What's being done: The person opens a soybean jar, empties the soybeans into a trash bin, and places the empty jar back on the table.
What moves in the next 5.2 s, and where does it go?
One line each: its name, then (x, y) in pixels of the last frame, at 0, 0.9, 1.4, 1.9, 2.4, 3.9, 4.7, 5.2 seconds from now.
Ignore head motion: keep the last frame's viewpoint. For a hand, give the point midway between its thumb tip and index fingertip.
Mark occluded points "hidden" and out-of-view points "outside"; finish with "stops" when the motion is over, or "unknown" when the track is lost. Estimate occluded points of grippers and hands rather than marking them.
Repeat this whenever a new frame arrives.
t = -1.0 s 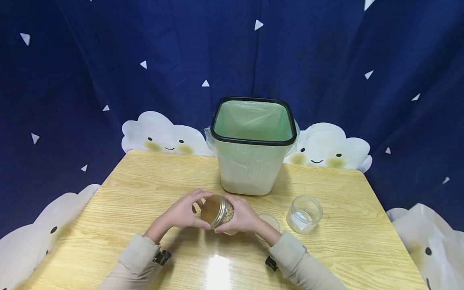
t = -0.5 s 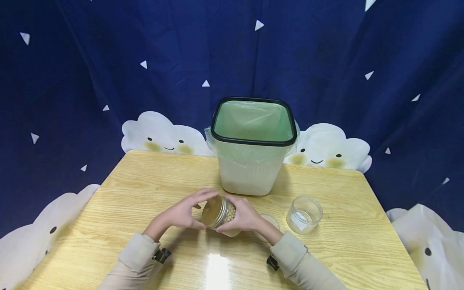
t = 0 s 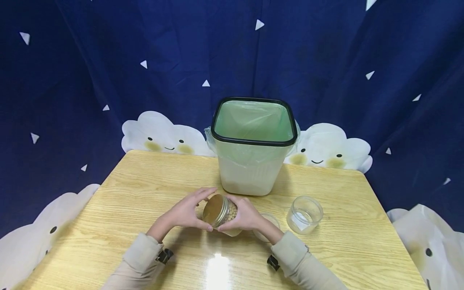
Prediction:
clear plastic soybean jar: (230, 215) (227, 208) (230, 208) (236, 207) (244, 205) (255, 200) (273, 186) (291, 167)
round metal jar lid: (215, 210) (206, 201) (188, 203) (185, 208) (184, 212) stops
left hand: (218, 208) (211, 201) (192, 203) (187, 208) (187, 208) (215, 126) (221, 127) (222, 127)
right hand: (222, 212) (224, 208) (231, 205) (237, 205) (246, 202) (257, 195) (275, 182) (293, 162)

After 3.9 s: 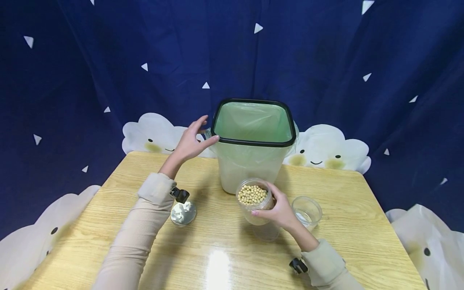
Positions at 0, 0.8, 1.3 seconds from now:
clear plastic soybean jar: (254, 201) (272, 186) (290, 167)
right hand: (257, 196) (274, 182) (291, 163)

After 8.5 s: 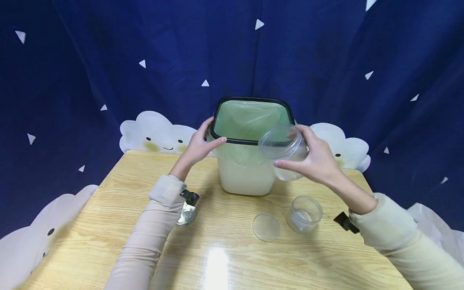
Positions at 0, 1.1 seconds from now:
clear plastic soybean jar: (284, 151) (243, 198)
right hand: (286, 145) (247, 194)

